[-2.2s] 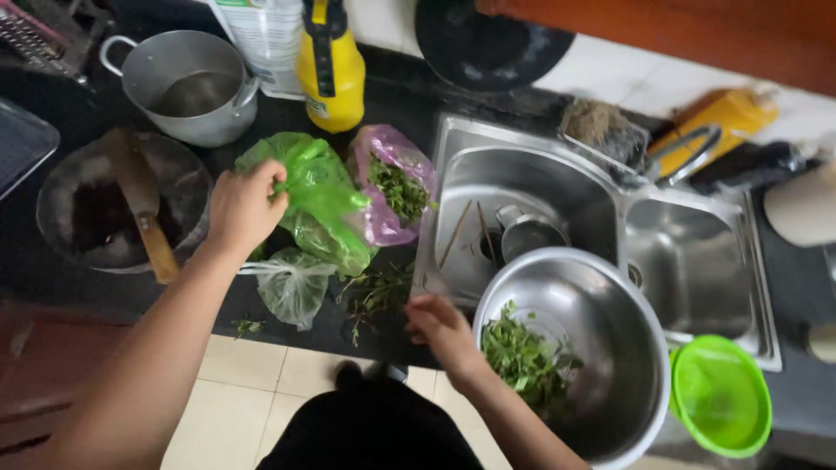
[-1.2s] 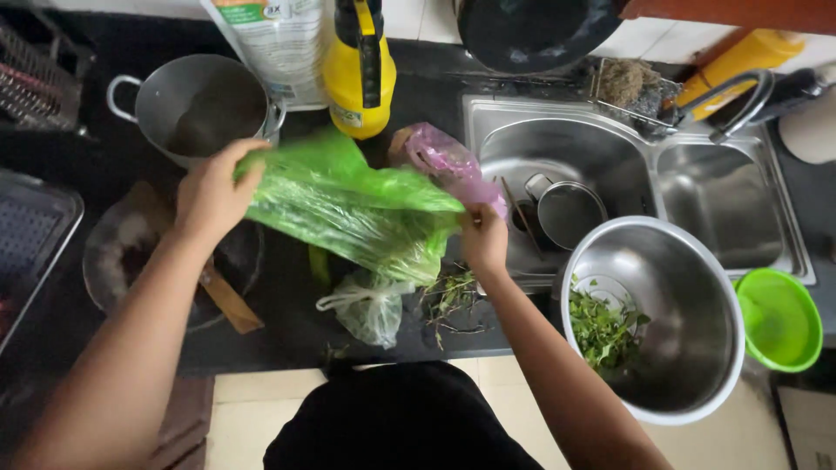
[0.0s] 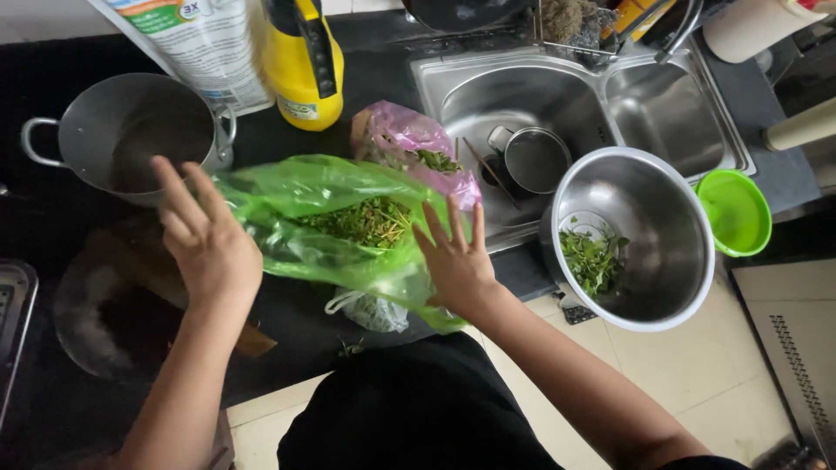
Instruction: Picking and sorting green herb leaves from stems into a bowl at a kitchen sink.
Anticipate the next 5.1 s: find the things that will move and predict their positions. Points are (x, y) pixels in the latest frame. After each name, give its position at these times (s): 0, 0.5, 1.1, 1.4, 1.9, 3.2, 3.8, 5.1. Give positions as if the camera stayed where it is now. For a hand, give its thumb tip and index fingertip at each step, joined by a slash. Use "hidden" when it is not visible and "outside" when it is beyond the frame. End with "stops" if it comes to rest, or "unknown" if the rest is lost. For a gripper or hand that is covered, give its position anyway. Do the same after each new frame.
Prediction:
green plastic bag: (342, 235) (367, 206) (368, 224) (373, 220) (368, 220) (381, 209) (412, 232) (601, 251)
bunch of green herbs: (359, 222) (359, 222) (359, 222) (359, 222) (403, 187) (497, 136) (762, 267) outside
left hand: (237, 231)/(198, 166) (334, 218)/(355, 169) (376, 214)/(395, 171) (365, 246)/(376, 237) (358, 261)/(360, 255) (418, 260)/(419, 243) (444, 327)/(462, 279) (683, 345)/(688, 317)
right hand: (429, 307)/(414, 221) (438, 264)/(449, 205) (431, 231)/(435, 195) (419, 224)/(417, 206) (389, 228)/(402, 172) (426, 175)/(419, 161) (643, 267)/(621, 268) outside

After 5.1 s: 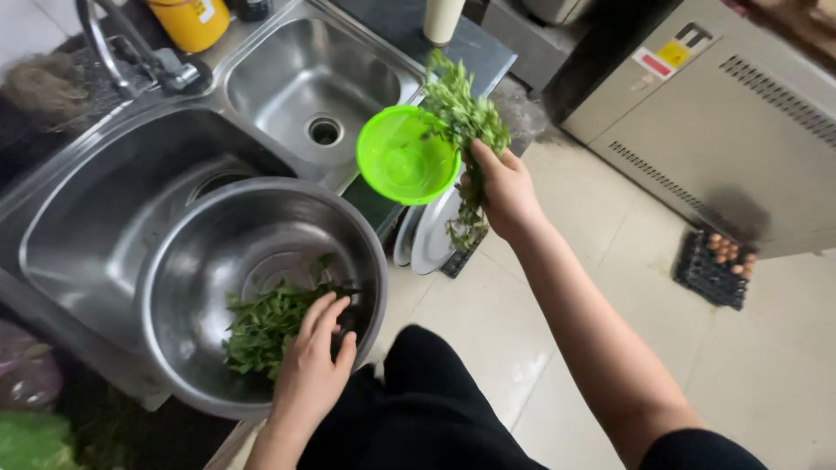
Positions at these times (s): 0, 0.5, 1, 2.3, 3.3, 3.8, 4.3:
bunch of green herbs: (468, 137) (411, 131) (414, 149) (426, 138) (402, 163) stops
long herb sprig: hidden hidden hidden (429, 87) (254, 223) (244, 269) (240, 296)
left hand: (352, 335)/(342, 300) (373, 253)/(358, 224) (411, 221)/(400, 196) (435, 182)/(427, 163) (219, 277)/(203, 279) (245, 281)/(234, 275) (230, 312)/(224, 307)
right hand: (477, 144)/(467, 149) (431, 175)/(426, 139) (450, 177)/(450, 176) (494, 122)/(485, 131) (355, 214)/(352, 221) (349, 243)/(354, 253) (339, 253)/(345, 255)

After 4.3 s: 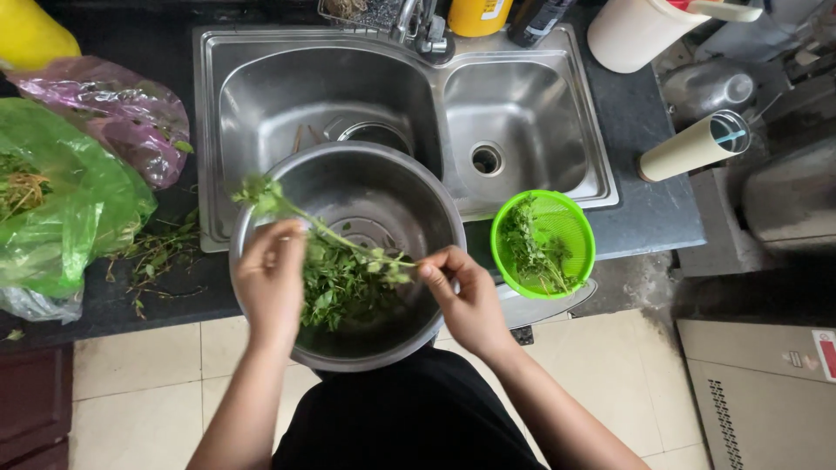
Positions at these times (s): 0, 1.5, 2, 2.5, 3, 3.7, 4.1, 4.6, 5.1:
long herb sprig: (327, 232) (377, 247) (390, 246) (373, 261) (437, 215) (173, 204) hidden hidden hidden
small herb sprig: hidden hidden hidden hidden hidden hidden hidden (545, 258) (569, 212)
left hand: (309, 238)/(309, 229) (319, 250)/(315, 211) (337, 269)/(335, 246) (312, 250)/(310, 240) (262, 242)/(259, 236) (193, 247)/(194, 241) (232, 246)/(215, 215) (372, 262)/(375, 239) (389, 266)/(394, 245)
right hand: (423, 270)/(424, 274) (468, 258)/(470, 257) (480, 255)/(482, 256) (445, 284)/(445, 282) (490, 262)/(493, 264) (413, 277)/(409, 266) (515, 248)/(514, 244) (546, 271)/(549, 266) (579, 243)/(577, 244)

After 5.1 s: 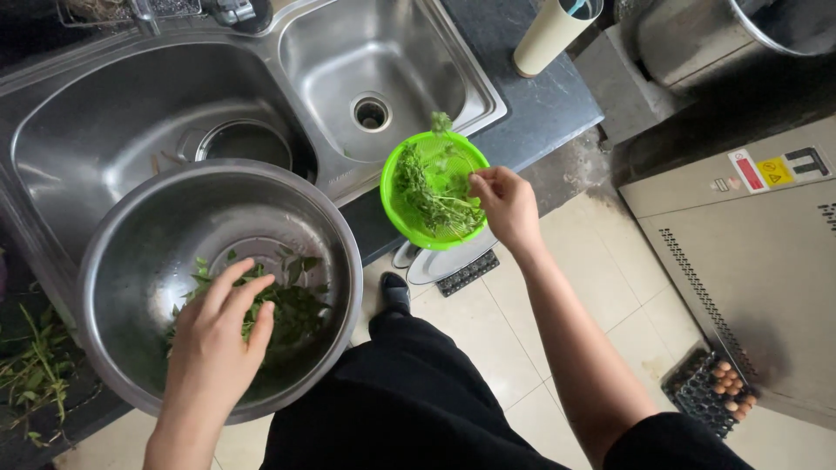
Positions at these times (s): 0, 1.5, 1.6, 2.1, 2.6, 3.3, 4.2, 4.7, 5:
small herb sprig: (453, 150) (262, 313) (262, 320) (217, 319) hidden hidden hidden hidden hidden
thin herb sprig: hidden hidden hidden hidden hidden (405, 173) (263, 304) (269, 314) (277, 323)
left hand: (270, 305)/(267, 279) (258, 325)/(252, 314) (259, 328)/(253, 320) (212, 321)/(209, 308) (230, 318)/(204, 290) (283, 290)/(281, 278) (235, 313)/(226, 316) (258, 329)/(249, 319) (272, 331)/(265, 325)
right hand: (474, 179)/(475, 179) (281, 317)/(281, 308) (275, 324)/(276, 314) (235, 325)/(243, 317) (402, 201)/(400, 198) (441, 188)/(444, 185) (307, 300)/(311, 291) (300, 312)/(304, 303) (296, 324)/(297, 313)

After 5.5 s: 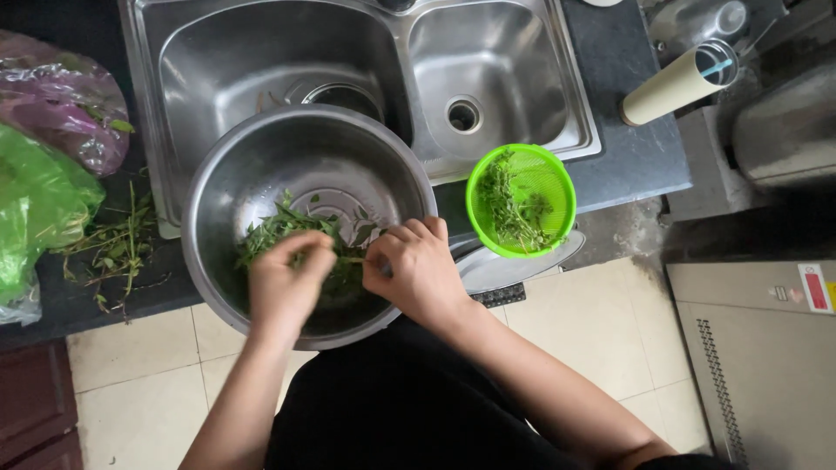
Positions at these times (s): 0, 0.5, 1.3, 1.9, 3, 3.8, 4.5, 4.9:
leafy herb sprig: hidden hidden (521, 196) (544, 147) (370, 204) (369, 199) (373, 205) (362, 211)
left hand: (334, 256)/(332, 245) (309, 267)/(286, 224) (333, 264)/(319, 217) (375, 261)/(371, 219) (384, 223)/(386, 223) (395, 235)/(376, 243) (396, 250)/(390, 241) (342, 242)/(325, 214)
right hand: (370, 269)/(378, 264) (440, 229)/(440, 223) (538, 209)/(540, 210) (536, 188)/(535, 183) (427, 233)/(406, 250) (417, 243)/(416, 248) (407, 254)/(407, 257) (406, 247)/(410, 244)

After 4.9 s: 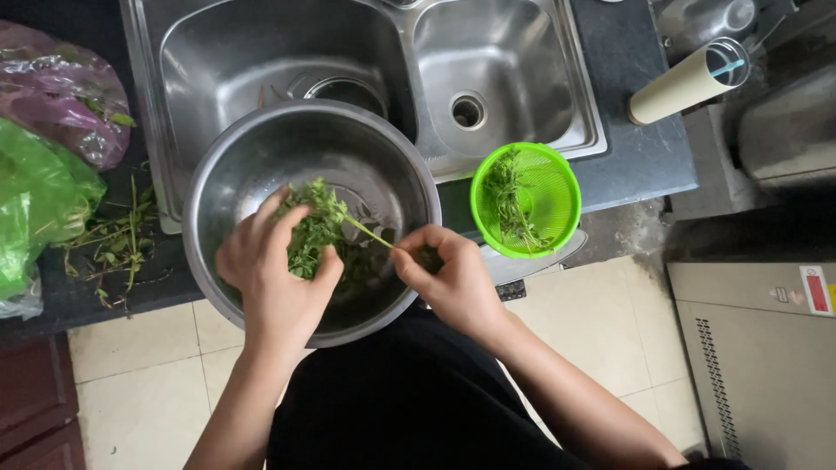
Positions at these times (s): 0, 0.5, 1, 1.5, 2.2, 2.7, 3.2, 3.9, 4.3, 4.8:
leafy herb sprig: (353, 219) (366, 255) (360, 248) (366, 239) (360, 252) (374, 218) (228, 241) hidden hidden hidden
slender herb sprig: hidden hidden hidden hidden hidden hidden hidden hidden (513, 221) (553, 139)
left hand: (331, 251)/(314, 223) (348, 258)/(348, 252) (337, 237)/(333, 238) (311, 248)/(306, 234) (337, 252)/(333, 249) (334, 250)/(318, 221) (215, 242)/(234, 233) (248, 212)/(237, 189) (299, 224)/(299, 198) (364, 252)/(366, 227)
right hand: (396, 258)/(402, 255) (391, 269)/(399, 264) (383, 267)/(391, 260) (400, 257)/(405, 249) (389, 270)/(398, 262) (397, 239)/(398, 226) (308, 278)/(302, 223) (530, 229)/(533, 227) (524, 240)/(525, 237) (570, 198)/(563, 197)

